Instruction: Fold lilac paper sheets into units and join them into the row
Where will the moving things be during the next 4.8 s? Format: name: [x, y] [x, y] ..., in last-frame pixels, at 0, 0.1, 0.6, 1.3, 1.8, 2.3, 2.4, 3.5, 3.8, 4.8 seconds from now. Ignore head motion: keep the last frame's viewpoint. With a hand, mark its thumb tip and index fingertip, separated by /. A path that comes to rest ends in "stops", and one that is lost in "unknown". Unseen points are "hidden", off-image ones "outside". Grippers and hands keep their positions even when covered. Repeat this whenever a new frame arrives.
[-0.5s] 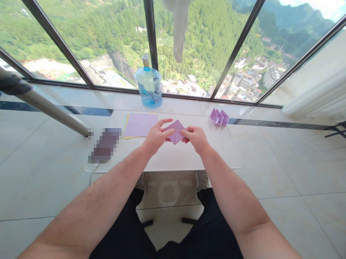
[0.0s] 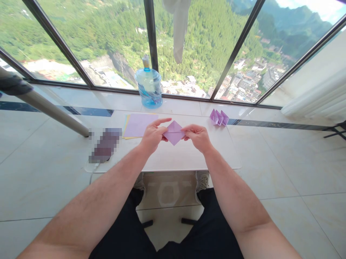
folded lilac paper unit: [175, 132] [174, 132] [178, 125] [177, 129] [177, 134] [177, 134] [177, 134] [175, 136] [176, 136] [177, 133]
left hand: [169, 129]/[171, 119] [169, 129]/[171, 123] [175, 128]/[173, 129] [176, 131]/[173, 130] [173, 130]/[173, 128] [171, 131]/[171, 131] [173, 131]/[170, 131] [179, 132]/[175, 133] [178, 133]/[175, 133] [176, 130]/[172, 130]
right hand: [185, 132]/[181, 130] [185, 134]/[180, 131] [183, 128]/[184, 131] [182, 131]/[179, 136] [184, 133]/[179, 129] [187, 133]/[182, 132] [186, 133]/[182, 132] [178, 133]/[181, 133] [180, 132]/[181, 134] [182, 131]/[181, 132]

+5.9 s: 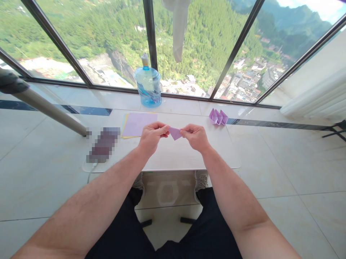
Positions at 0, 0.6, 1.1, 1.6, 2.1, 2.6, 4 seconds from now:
left hand: [171, 127]/[168, 130] [175, 134]/[174, 135] [173, 133]/[172, 135] [172, 128]/[169, 130] [179, 132]/[172, 132] [176, 136]/[175, 132] [176, 130]/[174, 126]

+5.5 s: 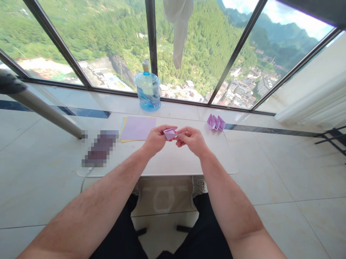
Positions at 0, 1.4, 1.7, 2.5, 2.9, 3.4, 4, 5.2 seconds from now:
folded lilac paper unit: [170, 134] [172, 138] [169, 133] [174, 136] [173, 137] [174, 138] [174, 138] [177, 138]
left hand: [177, 134]/[177, 129] [176, 139]/[180, 135] [171, 134]/[173, 127] [177, 134]/[174, 123] [176, 138]/[174, 127] [177, 138]/[176, 139] [178, 139]/[175, 142] [177, 145]/[177, 144]

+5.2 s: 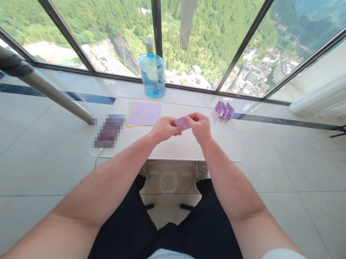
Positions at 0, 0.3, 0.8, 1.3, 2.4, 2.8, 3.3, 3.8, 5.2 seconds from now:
folded lilac paper unit: [183, 123] [183, 125] [183, 124] [179, 121] [176, 123] [176, 123] [174, 118] [169, 119] [181, 119]
left hand: [183, 130]/[182, 129] [184, 131]/[182, 131] [183, 131]/[181, 132] [182, 124]/[178, 125] [179, 119]/[180, 119] [179, 116]/[177, 117] [169, 107]/[165, 108] [168, 104]/[163, 106] [178, 113]/[183, 119]
right hand: [185, 117]/[185, 119] [186, 117]/[186, 121] [183, 117]/[185, 121] [181, 119]/[182, 119] [179, 122]/[180, 122] [179, 119]/[179, 122] [182, 117]/[181, 117] [179, 125]/[179, 128] [180, 120]/[178, 123]

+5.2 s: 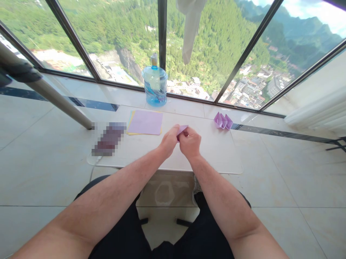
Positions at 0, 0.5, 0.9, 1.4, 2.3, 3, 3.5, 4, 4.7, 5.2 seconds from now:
left hand: [180, 125]/[183, 130] [186, 128]/[187, 126] [183, 125]/[183, 124] [184, 125]/[182, 124] [186, 134]/[184, 127] [181, 134]/[179, 134] [179, 129]/[179, 129] [179, 128]/[179, 130] [182, 134]/[180, 135] [177, 126]/[175, 130]
right hand: [181, 131]/[178, 134] [183, 129]/[182, 128] [180, 131]/[179, 133] [180, 130]/[181, 130] [188, 124]/[189, 127] [185, 130]/[184, 130] [188, 127]/[186, 129] [189, 127]/[186, 129] [182, 134]/[182, 136] [184, 130]/[184, 134]

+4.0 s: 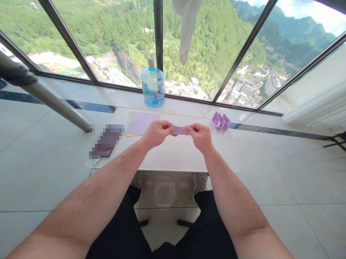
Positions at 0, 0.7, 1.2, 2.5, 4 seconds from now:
left hand: [176, 129]/[177, 131] [180, 134]/[178, 135] [175, 127]/[173, 130] [177, 143]/[177, 142] [176, 130]/[172, 126]
right hand: [186, 127]/[184, 129] [180, 134]/[181, 136] [182, 130]/[182, 134] [180, 140]/[181, 140] [180, 138]/[178, 135]

